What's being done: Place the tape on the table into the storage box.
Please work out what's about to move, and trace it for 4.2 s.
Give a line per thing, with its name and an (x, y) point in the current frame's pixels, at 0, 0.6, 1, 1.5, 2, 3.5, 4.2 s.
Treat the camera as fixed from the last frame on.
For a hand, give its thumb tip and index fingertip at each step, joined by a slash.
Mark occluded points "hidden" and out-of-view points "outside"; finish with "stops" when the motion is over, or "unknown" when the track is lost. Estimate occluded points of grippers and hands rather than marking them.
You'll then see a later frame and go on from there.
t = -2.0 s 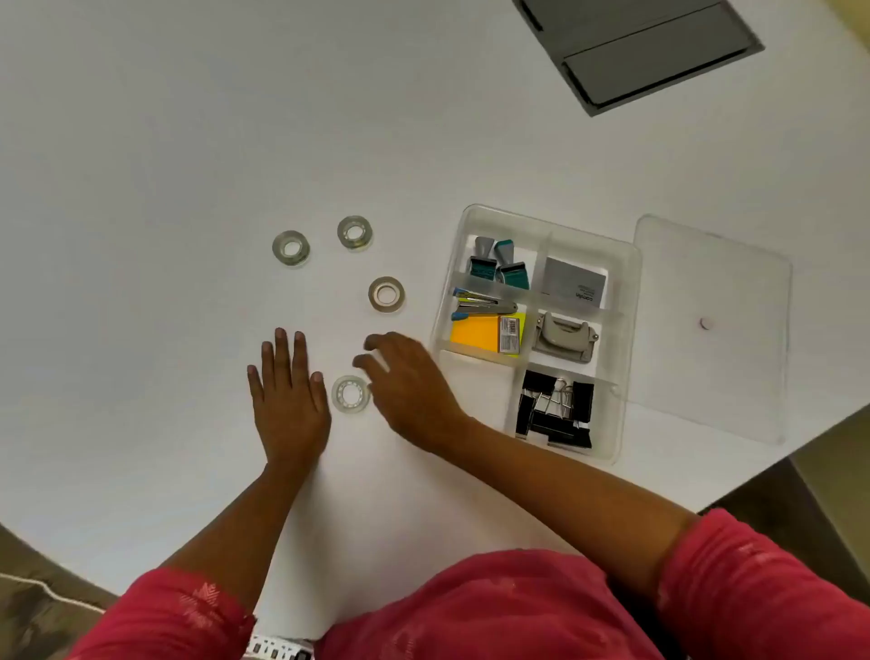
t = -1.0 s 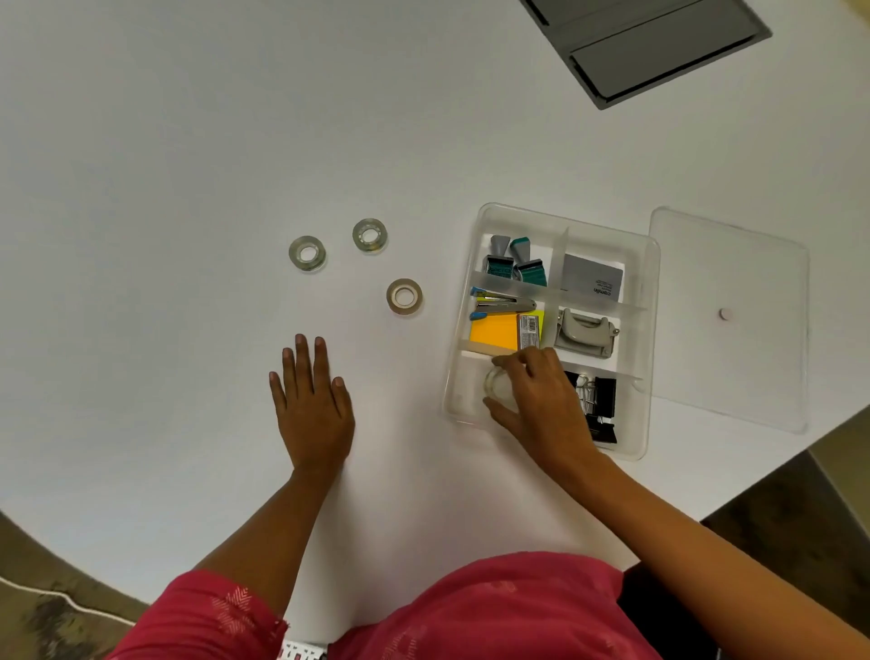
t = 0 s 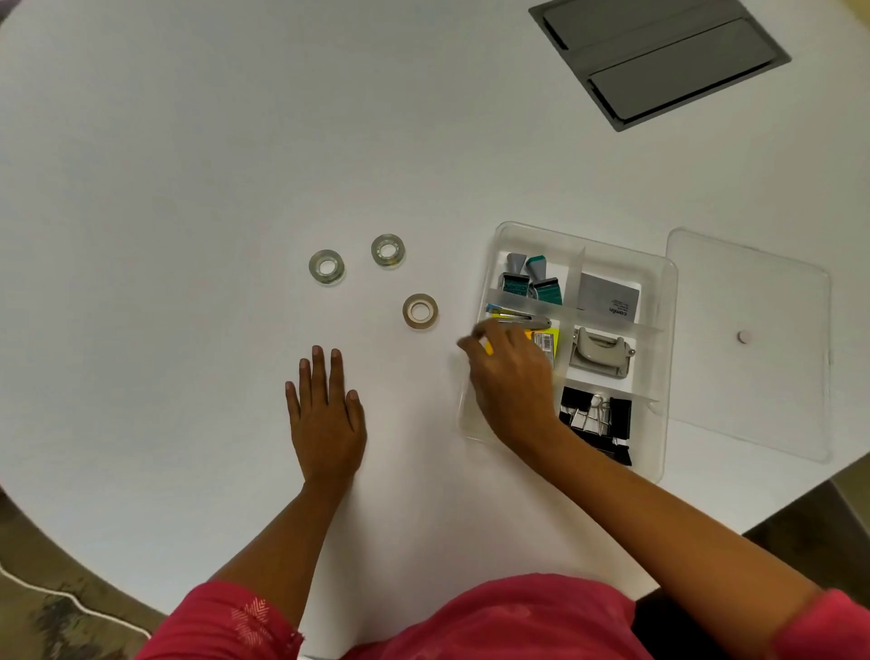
brownish tape roll: (420, 312) (420, 306) (502, 383) (488, 391) hidden (487, 389) (487, 389)
clear greenish tape roll: (387, 249) (387, 249) (387, 249) (387, 249) (387, 249) (516, 398) (517, 415)
right hand: (495, 370)/(477, 348) (434, 344)/(413, 310) (492, 393)/(502, 359) (486, 422)/(486, 397) (475, 345)/(442, 316) (520, 429)/(520, 381) (427, 335)/(421, 310)

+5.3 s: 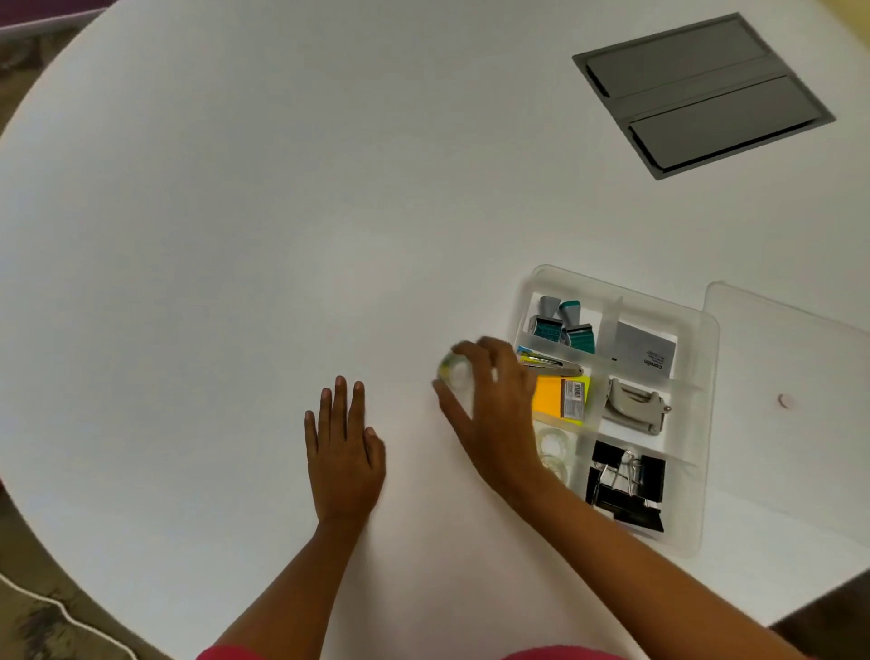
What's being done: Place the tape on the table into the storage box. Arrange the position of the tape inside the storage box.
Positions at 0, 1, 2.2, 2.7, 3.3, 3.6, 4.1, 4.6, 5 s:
clear greenish tape roll: (553, 471) hidden (558, 486) (561, 463) (557, 452) (562, 452) (563, 453) (565, 455) hidden
clear greenish tape roll: (457, 372) (519, 472) stops
left hand: (363, 432)/(352, 389) (455, 441)/(455, 427) (491, 464)/(486, 458) stops
right hand: (442, 380)/(457, 348) (545, 500)/(538, 478) (571, 508)/(570, 487) (558, 484)/(576, 472) (575, 470)/(574, 460) (574, 481)/(582, 470) (566, 489)/(579, 474) (555, 493)/(578, 466) (547, 489)/(527, 477)

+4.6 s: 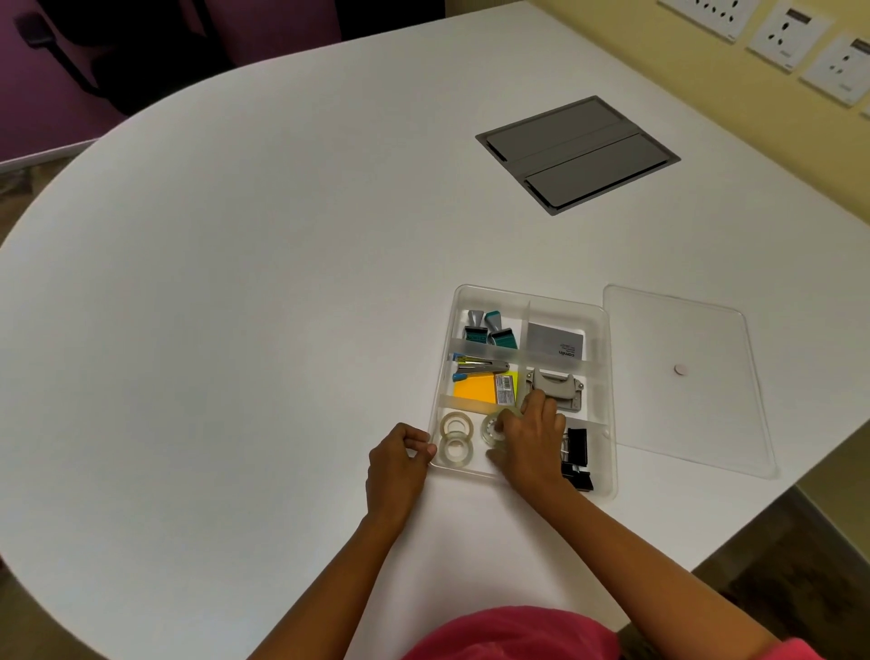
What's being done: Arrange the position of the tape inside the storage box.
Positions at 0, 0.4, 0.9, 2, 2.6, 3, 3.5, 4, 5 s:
clear greenish tape roll: (455, 450) (456, 448) (455, 426) (464, 424) stops
right hand: (497, 471)/(511, 442) (488, 467)/(467, 455) (476, 434)/(471, 425) (486, 439)/(494, 417) (500, 466)/(501, 452) (494, 457)/(505, 429) (475, 454)/(477, 438) (471, 457)/(473, 433) (495, 471)/(507, 441)

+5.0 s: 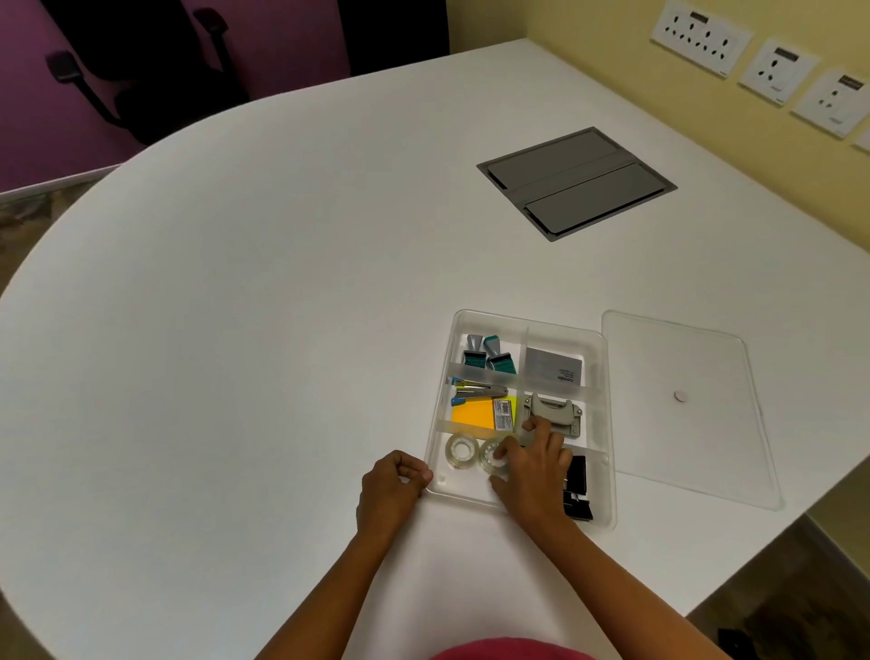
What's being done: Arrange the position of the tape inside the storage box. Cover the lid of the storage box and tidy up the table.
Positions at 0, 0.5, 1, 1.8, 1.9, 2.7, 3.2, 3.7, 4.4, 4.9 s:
clear plastic lid: (680, 397) (680, 397) (687, 400) (742, 370) (753, 338) (549, 408) (537, 411) (527, 410) (526, 406) (520, 406)
left hand: (432, 470)/(426, 471) (427, 471)/(425, 472) (428, 476)/(427, 480) (429, 475)/(428, 481) (429, 473)/(428, 480) (427, 474)/(427, 481) (429, 476)/(422, 479) (430, 477)/(429, 481) (426, 482)/(426, 484) (449, 363)/(441, 370)
right hand: (493, 498)/(505, 468) (611, 478)/(612, 467) (620, 481)/(628, 471) (706, 416)/(706, 421) (753, 400)/(749, 406) (654, 511)/(636, 515) (600, 521)/(609, 555) (605, 516)/(608, 522) (603, 516)/(618, 524) (600, 389)/(611, 398)

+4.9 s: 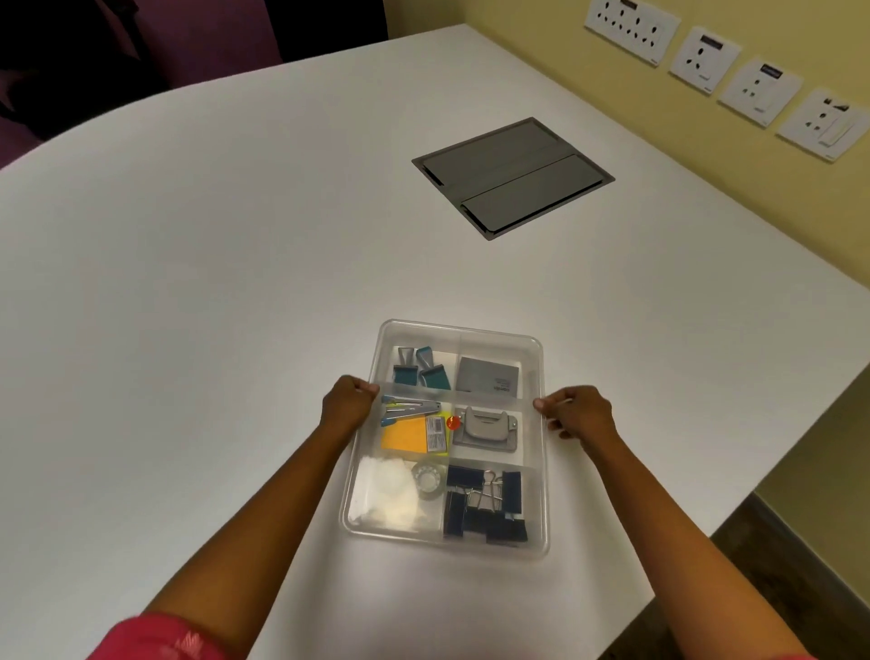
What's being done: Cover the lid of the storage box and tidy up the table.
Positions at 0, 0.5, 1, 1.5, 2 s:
left hand: (374, 383)/(368, 389) (393, 319)/(383, 331) (400, 343)/(386, 317) (405, 420)/(382, 381) (397, 423)/(376, 383)
right hand: (533, 400)/(545, 409) (527, 347)/(535, 357) (523, 356)/(540, 351) (507, 438)/(539, 404) (506, 437)/(539, 406)

